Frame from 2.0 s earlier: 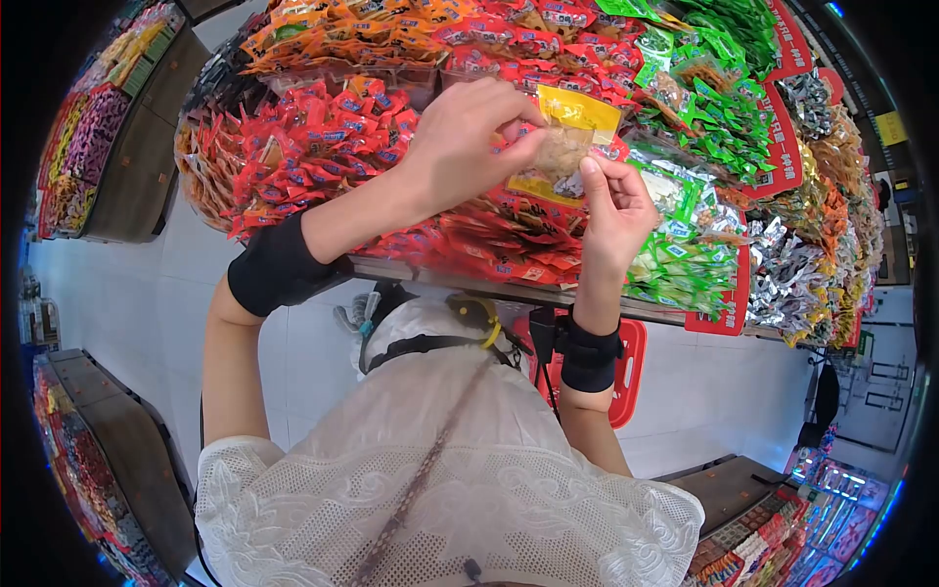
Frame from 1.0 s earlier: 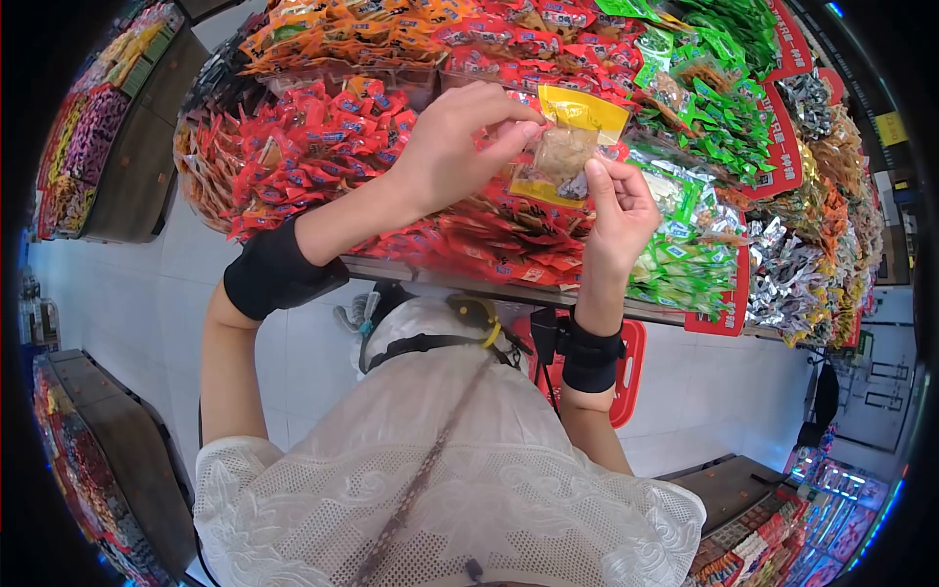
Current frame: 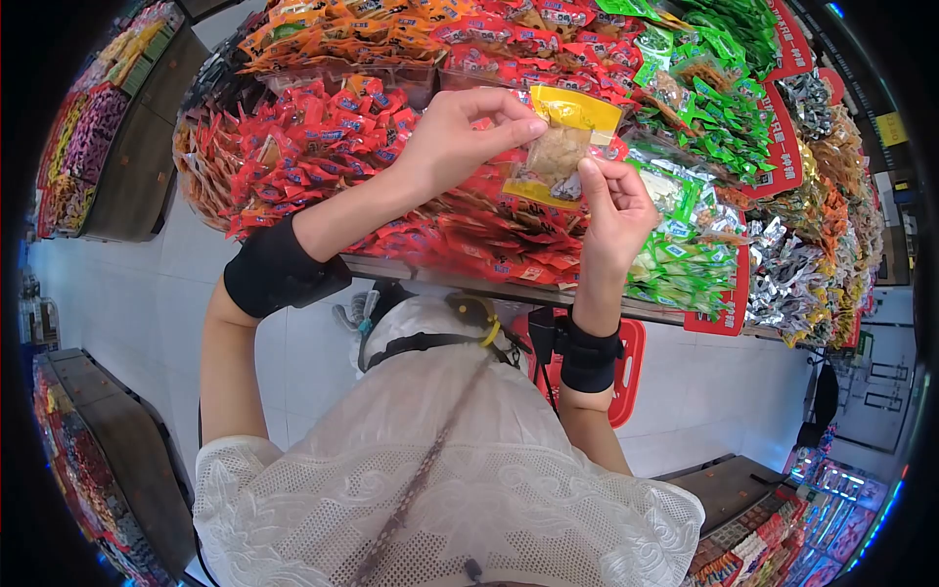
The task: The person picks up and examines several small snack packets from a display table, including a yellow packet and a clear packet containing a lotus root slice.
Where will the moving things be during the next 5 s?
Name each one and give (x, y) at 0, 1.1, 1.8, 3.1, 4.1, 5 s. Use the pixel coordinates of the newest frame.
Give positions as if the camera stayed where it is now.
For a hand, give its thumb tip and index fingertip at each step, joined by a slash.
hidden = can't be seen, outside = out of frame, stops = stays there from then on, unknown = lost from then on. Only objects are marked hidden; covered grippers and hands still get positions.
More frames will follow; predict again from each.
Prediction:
yellow snack packet: (560, 148) (531, 123) outside outside hidden hidden
left hand: (534, 128)/(529, 134) (501, 164)/(531, 140) (375, 155)/(371, 111) (339, 148)/(343, 128) (343, 153)/(347, 134) (378, 157)/(380, 143)

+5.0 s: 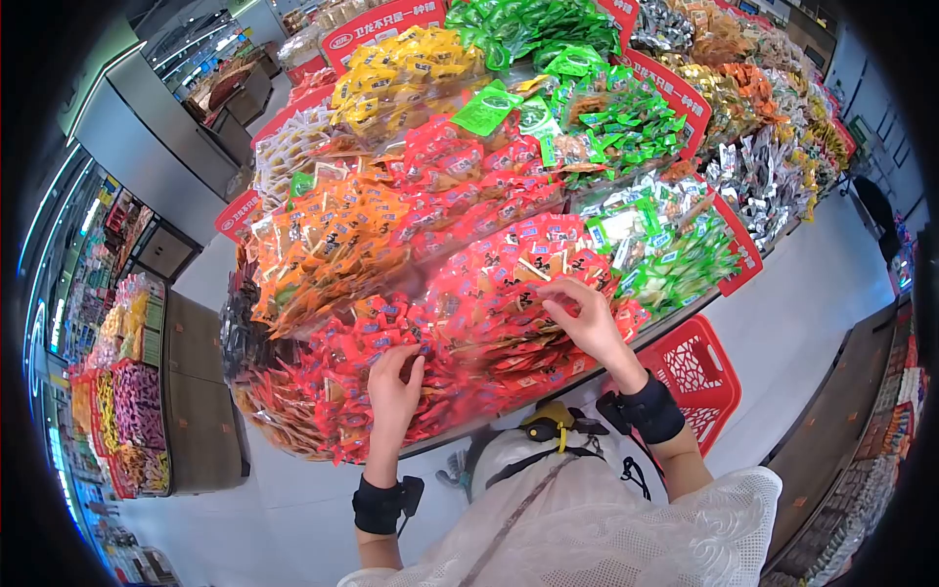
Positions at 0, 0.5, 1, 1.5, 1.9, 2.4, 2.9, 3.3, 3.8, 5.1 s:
left hand: (419, 361)/(414, 351) (451, 352)/(446, 341) (507, 363)/(504, 346) (490, 359)/(487, 346) (490, 354)/(487, 346) (491, 353)/(488, 346) (490, 353)/(486, 348) (490, 350)/(487, 349) (491, 351)/(486, 348) (506, 350)/(489, 336)
right hand: (550, 304)/(545, 291) (557, 311)/(551, 301) (643, 266)/(643, 263) (582, 228)/(579, 212) (561, 241)/(563, 235) (555, 234)/(550, 227) (620, 260)/(616, 255) (611, 262)/(614, 261) (606, 264)/(604, 257) (719, 185)/(715, 189)

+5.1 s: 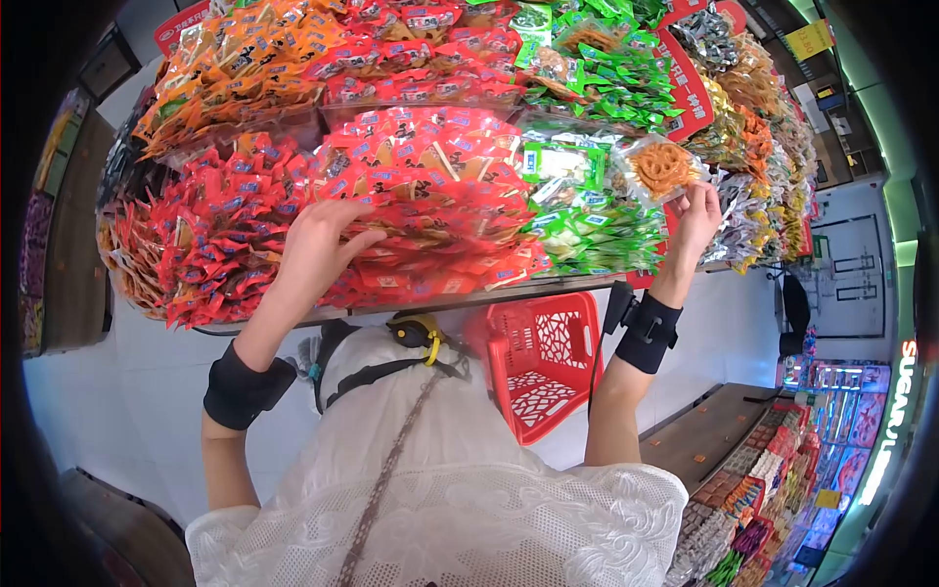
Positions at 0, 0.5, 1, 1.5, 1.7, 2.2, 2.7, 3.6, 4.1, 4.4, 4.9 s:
clear lotus root slice packet: (660, 167) (469, 208) (434, 220) (409, 232) (395, 239) (283, 239) (205, 252) (176, 278) (180, 277) (151, 246) (151, 274)
left hand: (379, 235)/(366, 211) (407, 218)/(410, 183) (384, 195)/(391, 185) (354, 196)/(370, 201) (328, 206)/(349, 210) (229, 207)/(246, 204) (170, 219)/(182, 214) (143, 245)/(156, 236) (147, 246)/(157, 241) (125, 225)/(135, 222) (124, 245)/(126, 246)
right hand: (694, 180)/(687, 182) (516, 174)/(515, 181) (472, 186)/(471, 190) (446, 199)/(448, 207) (427, 203)/(429, 209) (314, 203)/(316, 210) (221, 220)/(223, 229) (188, 254)/(190, 258) (192, 254)/(196, 258) (159, 273)/(161, 258) (165, 266)/(168, 261)

